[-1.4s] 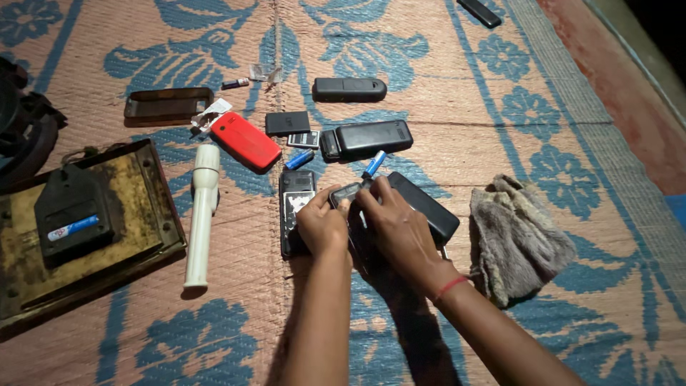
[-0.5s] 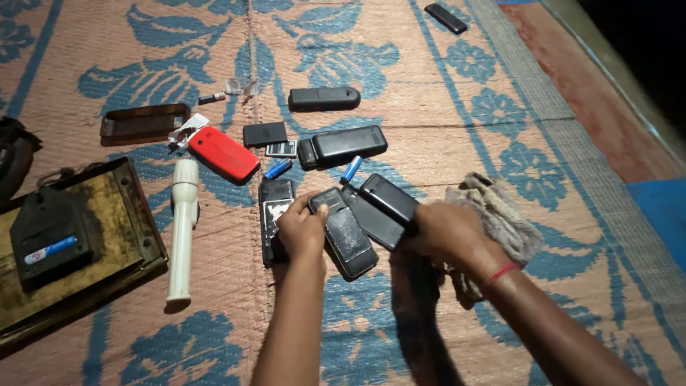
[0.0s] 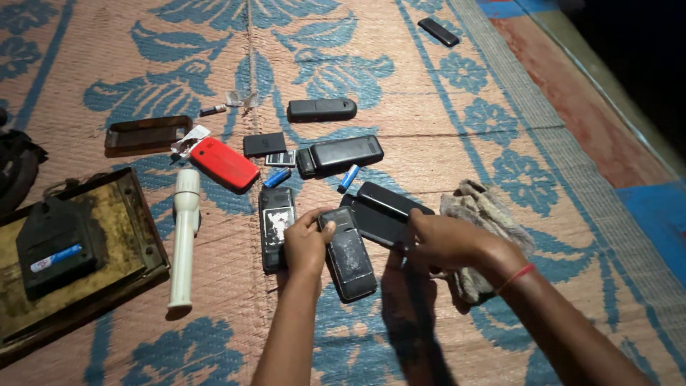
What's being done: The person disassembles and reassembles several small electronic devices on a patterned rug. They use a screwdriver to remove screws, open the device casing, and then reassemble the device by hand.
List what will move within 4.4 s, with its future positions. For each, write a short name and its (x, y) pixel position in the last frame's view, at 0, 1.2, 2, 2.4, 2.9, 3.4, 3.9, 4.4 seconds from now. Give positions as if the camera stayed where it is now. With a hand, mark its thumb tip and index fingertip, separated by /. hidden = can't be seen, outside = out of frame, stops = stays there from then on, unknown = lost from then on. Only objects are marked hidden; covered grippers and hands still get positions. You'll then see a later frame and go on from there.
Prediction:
black phone with open back: (347, 253) (343, 239) (344, 237) (343, 236) (340, 238) stops
black-handled screwdriver: hidden hidden (380, 227) (374, 223) (368, 219) (371, 226) (375, 233) (375, 236)
scuffed dark phone battery: (348, 255) (347, 245) (345, 248) (341, 242) (339, 247) stops
left hand: (336, 223)/(335, 206) (365, 246)/(314, 214) (359, 262)/(320, 216) (346, 269)/(321, 217) (356, 262)/(317, 220) (348, 265)/(318, 218) (355, 258)/(317, 217) (357, 257)/(320, 218)
right hand: (409, 250)/(415, 238) (386, 224)/(385, 226) (382, 224)/(378, 222) (387, 211)/(378, 221) (372, 212)/(364, 216) (382, 206)/(382, 217) (382, 249)/(368, 228) (392, 242)/(374, 234)

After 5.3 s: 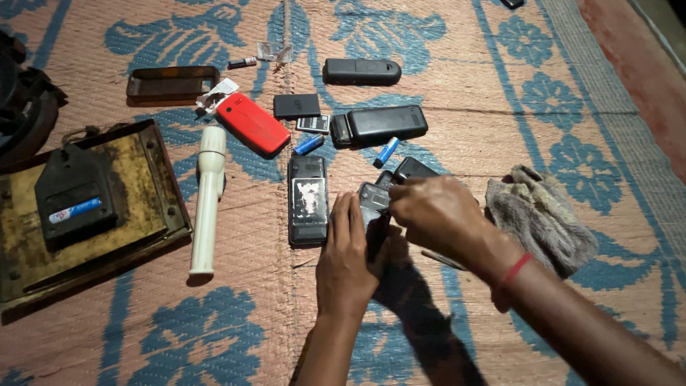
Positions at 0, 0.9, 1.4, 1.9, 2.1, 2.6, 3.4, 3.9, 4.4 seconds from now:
black-handled screwdriver: hidden (405, 213) (403, 212) hidden hidden hidden (407, 219) (410, 227) (406, 215)
left hand: (391, 243)/(349, 195) (386, 240)/(351, 197) (382, 244)/(353, 196) (382, 249)/(349, 193) (384, 248)/(353, 195) (385, 240)/(354, 196) (382, 256)/(348, 211) (380, 255)/(350, 213) (380, 253)/(342, 208)
right hand: (411, 215)/(419, 218) (415, 217)/(400, 209) (403, 226)/(393, 212) (392, 211)/(393, 217) (411, 187)/(391, 200) (407, 208)/(393, 211) (418, 246)/(404, 219) (432, 243)/(407, 224) (426, 220)/(404, 209)

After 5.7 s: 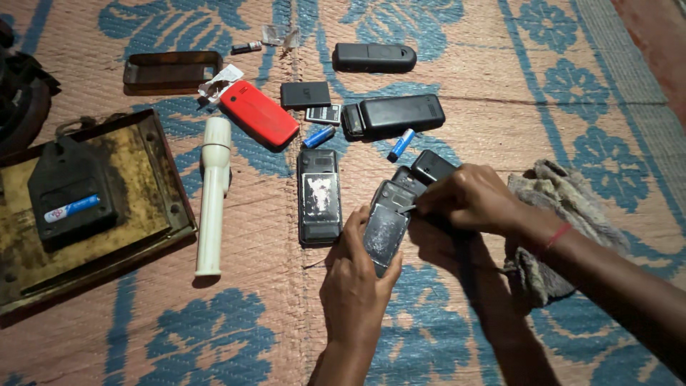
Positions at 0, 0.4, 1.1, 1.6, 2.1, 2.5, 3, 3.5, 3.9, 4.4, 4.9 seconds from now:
black phone with open back: (387, 226) (385, 226) (392, 237) (394, 239) (394, 234) (396, 240) (406, 240) (395, 224) stops
black-handled screwdriver: (420, 205) (420, 211) hidden hidden (433, 214) (417, 223) (429, 214) (443, 204) (479, 221) stops
scuffed dark phone battery: (385, 233) (383, 232) (393, 237) (395, 239) (404, 238) (400, 244) (408, 244) (398, 226) hidden hidden hidden
glossy black phone: (437, 172) (437, 172) (437, 172) (437, 172) (446, 185) (455, 181) stops
dark phone back cover: (409, 183) (409, 183) (409, 183) (409, 183) (410, 202) (441, 201) stops
left hand: (399, 258)/(358, 213) (399, 255)/(361, 211) (388, 257)/(362, 210) (361, 233)/(414, 192) (380, 255)/(376, 205) (365, 249)/(387, 208) (436, 257)/(361, 208) (414, 264)/(368, 207) (383, 256)/(377, 173) (404, 278)/(377, 173) (412, 277)/(373, 175)
right hand: (452, 204)/(424, 202) (436, 227)/(418, 200) (423, 242)/(420, 215) (429, 238)/(440, 217) (437, 222)/(442, 215) (428, 231)/(417, 220) (426, 220)/(418, 211) (444, 215)/(433, 189) (401, 234)/(401, 196) (408, 214)/(403, 197) (391, 205)/(391, 187)

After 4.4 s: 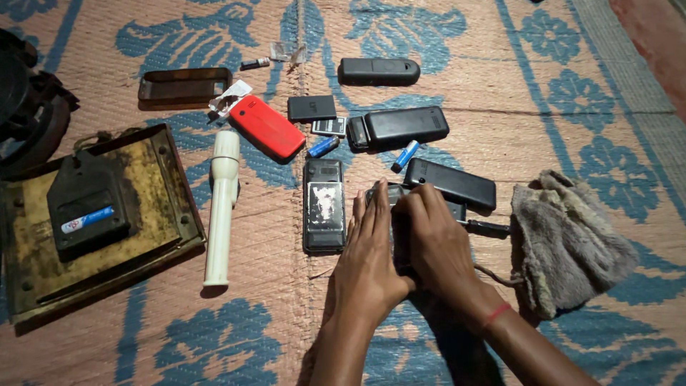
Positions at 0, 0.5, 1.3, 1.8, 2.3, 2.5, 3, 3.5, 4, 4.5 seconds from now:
black phone with open back: (397, 232) (392, 230) (387, 223) (385, 227) (383, 225) (384, 225) (386, 223) (384, 232) (379, 230) (388, 236)
black-handled screwdriver: (482, 227) (482, 227) (482, 227) (482, 227) (482, 227) (482, 227) (482, 227) (482, 238) (457, 221) (462, 226)
scuffed dark phone battery: hidden hidden (390, 230) hidden hidden hidden hidden (388, 240) (380, 236) (385, 244)
left hand: (406, 285)/(379, 181) (415, 284)/(375, 183) (388, 274)/(364, 177) (408, 279)/(365, 178) (413, 278)/(365, 174) (412, 278)/(360, 176) (421, 270)/(361, 180) (397, 274)/(360, 183) (386, 256)/(349, 197) (380, 270)/(356, 205)
right hand: (410, 221)/(404, 204) (392, 212)/(392, 194) (403, 230)/(391, 198) (386, 218)/(391, 203) (379, 210)/(386, 199) (378, 203)/(386, 197) (386, 228)/(396, 224) (413, 239)/(413, 223) (445, 225)/(451, 213) (461, 223)/(467, 212)

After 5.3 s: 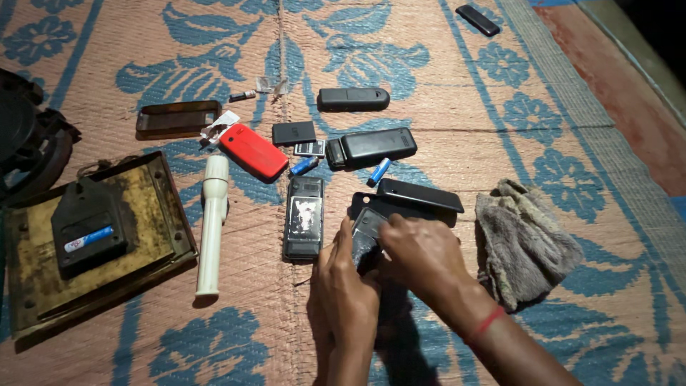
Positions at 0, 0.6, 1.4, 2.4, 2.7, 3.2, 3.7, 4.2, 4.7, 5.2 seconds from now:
black phone with open back: (364, 242) (370, 246) (369, 249) (373, 255) (375, 254) (370, 253) (367, 246) (360, 252) (360, 250) (364, 261)
black-handled screwdriver: hidden hidden (397, 236) (395, 237) (395, 237) (396, 239) (417, 247) (437, 255) stops
scuffed dark phone battery: (362, 248) (364, 250) (365, 254) (365, 256) (367, 256) (367, 257) (369, 256) (385, 229) (398, 207) (408, 188)
left hand: (369, 278)/(340, 218) (369, 281)/(345, 224) (370, 289)/(344, 230) (373, 281)/(346, 218) (373, 284)/(348, 221) (372, 284)/(351, 228) (381, 267)/(343, 225) (344, 247)/(347, 231) (353, 252)/(365, 220) (314, 216)/(328, 186)
right hand: (387, 262)/(399, 245) (400, 230)/(400, 230) (393, 240)/(400, 239) (403, 232)/(387, 230) (407, 231)/(395, 234) (416, 238)/(400, 238) (414, 248)/(424, 235) (376, 258)/(377, 233) (362, 262)/(365, 219) (405, 190)/(405, 176)

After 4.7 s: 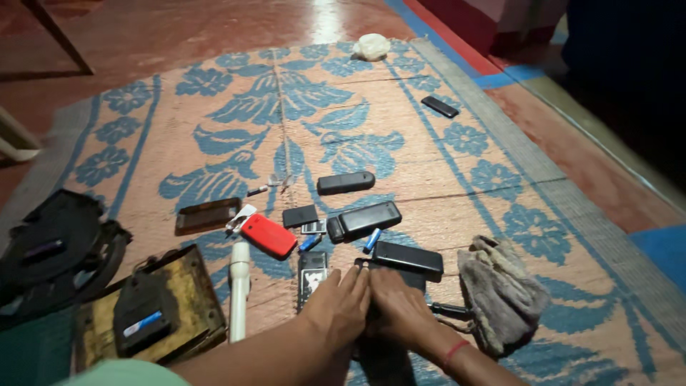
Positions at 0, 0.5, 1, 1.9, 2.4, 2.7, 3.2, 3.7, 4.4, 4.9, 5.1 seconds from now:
black phone with open back: (371, 309) (377, 323) stops
scuffed dark phone battery: (394, 266) (403, 247) (398, 258) stops
flat black LYF battery: (300, 216) (300, 216) (303, 207) (308, 210) (351, 226) (353, 245) (358, 266) (371, 283) (345, 292) (326, 294) (329, 299)
left hand: (360, 312)/(367, 281) (322, 283)/(331, 254) (293, 229)/(294, 215) (305, 229)/(297, 215) (351, 251)/(343, 224) (353, 258)/(348, 252) (340, 269)/(343, 266) (349, 277)/(360, 276) (335, 277)/(342, 285) (327, 293)/(315, 286) (327, 297)/(307, 285)
right hand: (368, 320)/(367, 280) (400, 249)/(399, 236) (368, 212)/(367, 204) (354, 204)/(351, 197) (358, 217)/(353, 220) (365, 235)/(361, 236) (377, 258)/(366, 255) (366, 265)/(361, 280) (358, 289)/(351, 293) (343, 299)/(341, 287) (334, 319)/(328, 265)

